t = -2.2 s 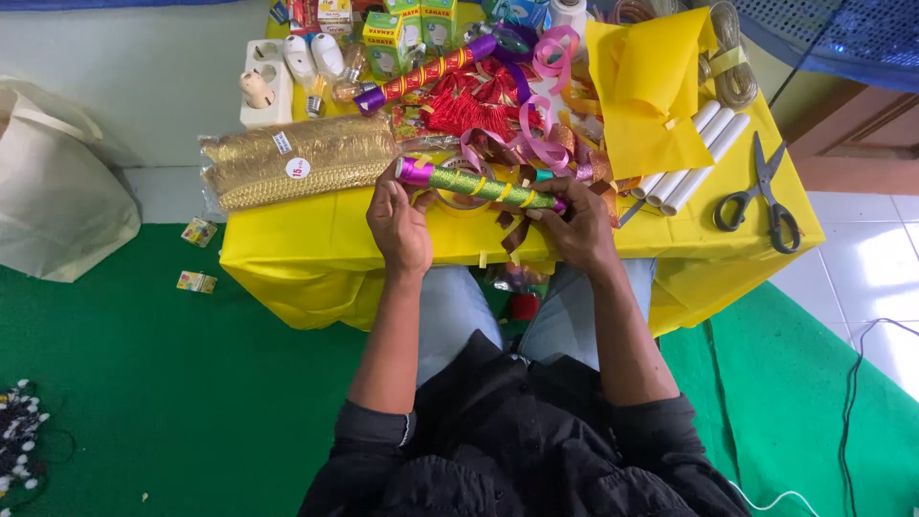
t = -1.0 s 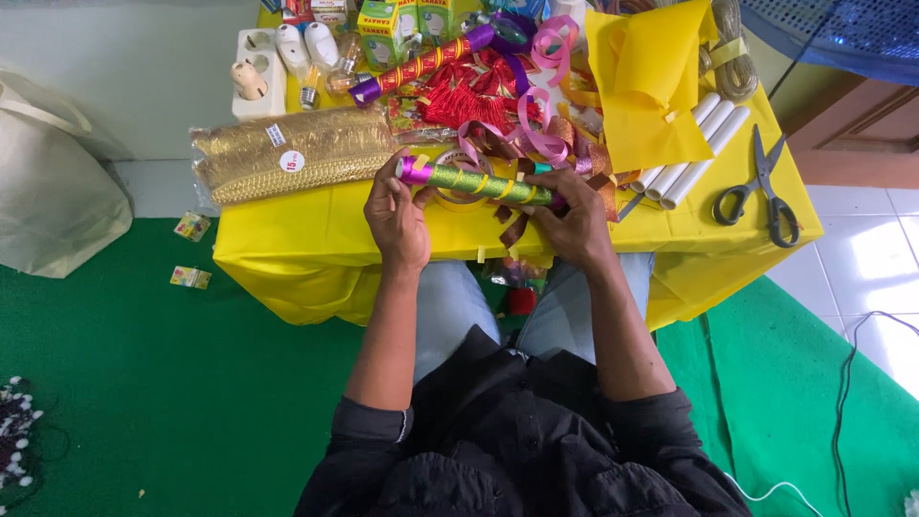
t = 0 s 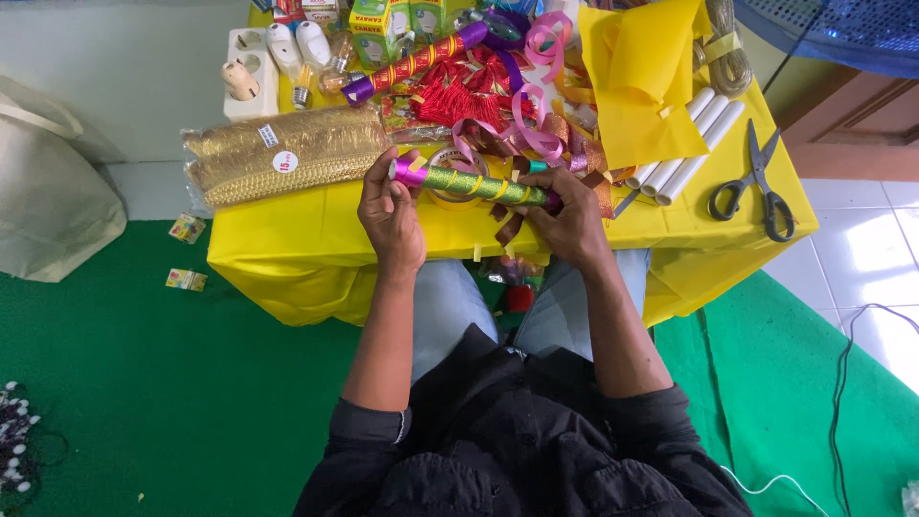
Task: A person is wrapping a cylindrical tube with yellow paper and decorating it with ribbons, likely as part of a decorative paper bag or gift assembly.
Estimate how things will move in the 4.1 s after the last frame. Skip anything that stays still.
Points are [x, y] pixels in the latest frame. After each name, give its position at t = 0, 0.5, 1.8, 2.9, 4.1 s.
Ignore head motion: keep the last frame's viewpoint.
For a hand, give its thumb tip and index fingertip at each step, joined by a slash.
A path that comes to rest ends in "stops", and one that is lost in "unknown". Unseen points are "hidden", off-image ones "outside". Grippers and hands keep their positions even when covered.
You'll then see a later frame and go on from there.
left hand: [395, 185]/[392, 149] [388, 180]/[385, 151] [394, 186]/[387, 162] [388, 184]/[384, 163] [393, 182]/[393, 185]

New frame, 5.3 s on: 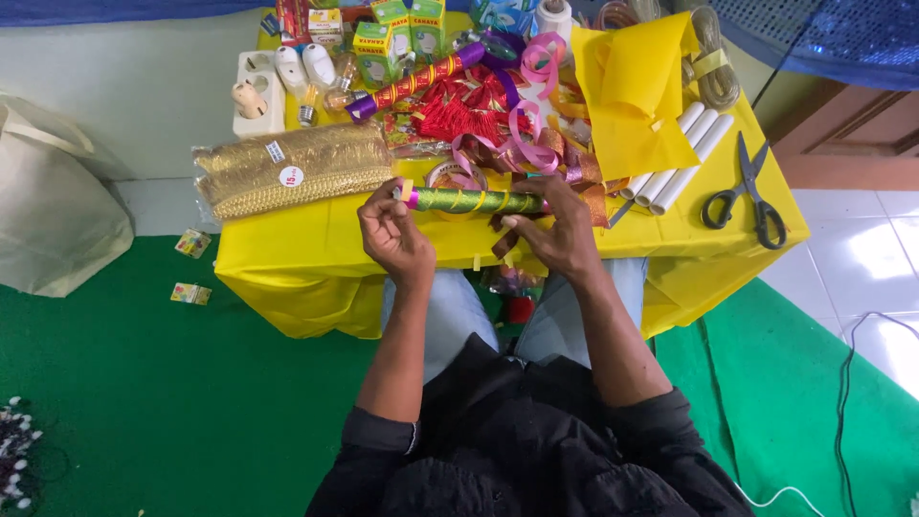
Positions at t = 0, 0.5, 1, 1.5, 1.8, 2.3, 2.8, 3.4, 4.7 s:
left hand: [399, 200]/[399, 204] [413, 207]/[415, 212] [414, 209]/[415, 213] [414, 206]/[414, 211] [414, 203]/[413, 210] [411, 201]/[414, 209] [411, 203]/[412, 207] [411, 199]/[417, 188] [423, 192]/[424, 195]
right hand: [505, 217]/[513, 188] [425, 202]/[422, 187] [426, 195]/[422, 193] [419, 191]/[420, 175] [421, 191]/[424, 183] [420, 188]/[414, 189] [466, 212]/[472, 175] [491, 200]/[496, 179] [495, 201]/[503, 185]

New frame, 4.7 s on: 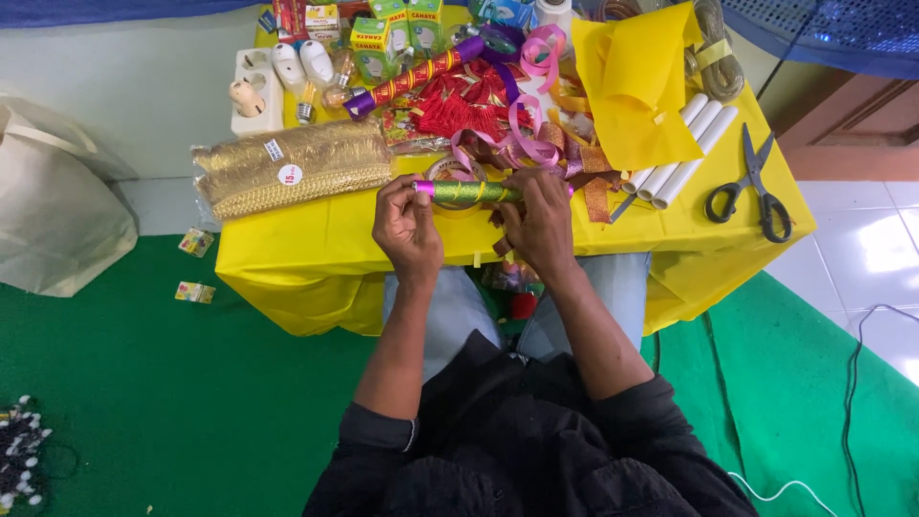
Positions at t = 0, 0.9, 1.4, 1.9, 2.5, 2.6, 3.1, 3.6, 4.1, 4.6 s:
green ribbon-wrapped tube with magenta ends: [490, 191] [430, 126] [426, 79] [428, 85] [439, 82] stops
left hand: [424, 189]/[426, 193] [344, 144]/[344, 150] [364, 86]/[366, 104] [385, 99]/[380, 105] [363, 93]/[385, 120] [360, 95]/[384, 118] [419, 151]/[426, 141] [422, 182]/[423, 175] stops
right hand: [497, 198]/[505, 182] [518, 190]/[545, 157] [518, 191]/[528, 169] [523, 190]/[523, 176] [523, 186]/[519, 181] [524, 188]/[519, 181] [526, 187]/[524, 182] [621, 177]/[624, 161] [641, 201]/[654, 179] [662, 198]/[664, 182]

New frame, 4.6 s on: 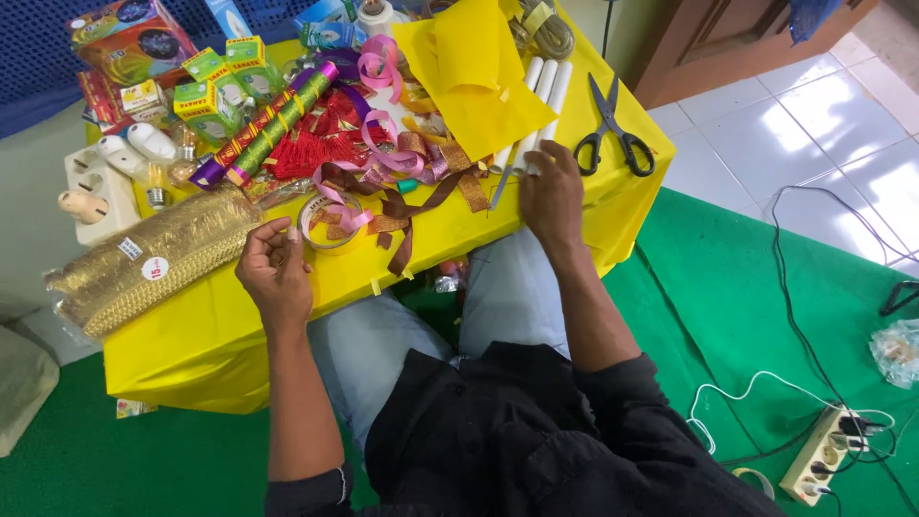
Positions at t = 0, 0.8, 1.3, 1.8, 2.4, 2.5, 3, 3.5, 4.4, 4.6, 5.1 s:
plain white tube: [550, 115] [566, 115] [505, 118] [390, 221] [347, 228] [333, 230] [312, 225] [325, 228] [354, 240] stops
yellow paper sheet: [471, 80] [471, 80] [471, 80] [471, 80] [471, 80] [471, 80] [465, 75] [464, 70] [454, 96] stops
left hand: [291, 232]/[291, 225] [291, 234]/[290, 226] [292, 238]/[289, 227] [301, 247]/[298, 232] [280, 240]/[255, 229] [276, 240]/[244, 231] [251, 239]/[221, 240] [263, 237]/[234, 238] [293, 239]/[265, 233] [298, 240]/[268, 233] [304, 241]/[274, 231]
right hand: [527, 171]/[523, 156] [580, 165]/[578, 149] [569, 185]/[572, 168] [474, 206]/[468, 195] [441, 217]/[433, 208] [425, 221]/[415, 213] [473, 129]/[477, 119] [477, 113]/[480, 90] [427, 203]/[422, 187] [428, 203]/[424, 185] [425, 212]/[424, 189]

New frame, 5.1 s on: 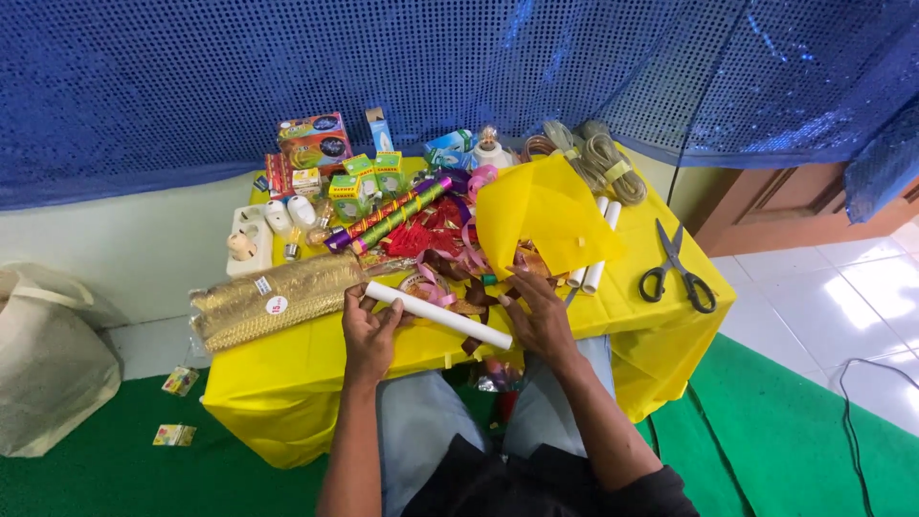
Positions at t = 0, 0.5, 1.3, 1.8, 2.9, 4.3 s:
plain white tube: [438, 314] [438, 311] [440, 307] [440, 305] [438, 297] [429, 262]
left hand: [399, 301]/[376, 289] [395, 299]/[373, 286] [398, 299]/[389, 294] [395, 298]/[389, 294] [394, 298]/[385, 285] [395, 252]/[390, 235]

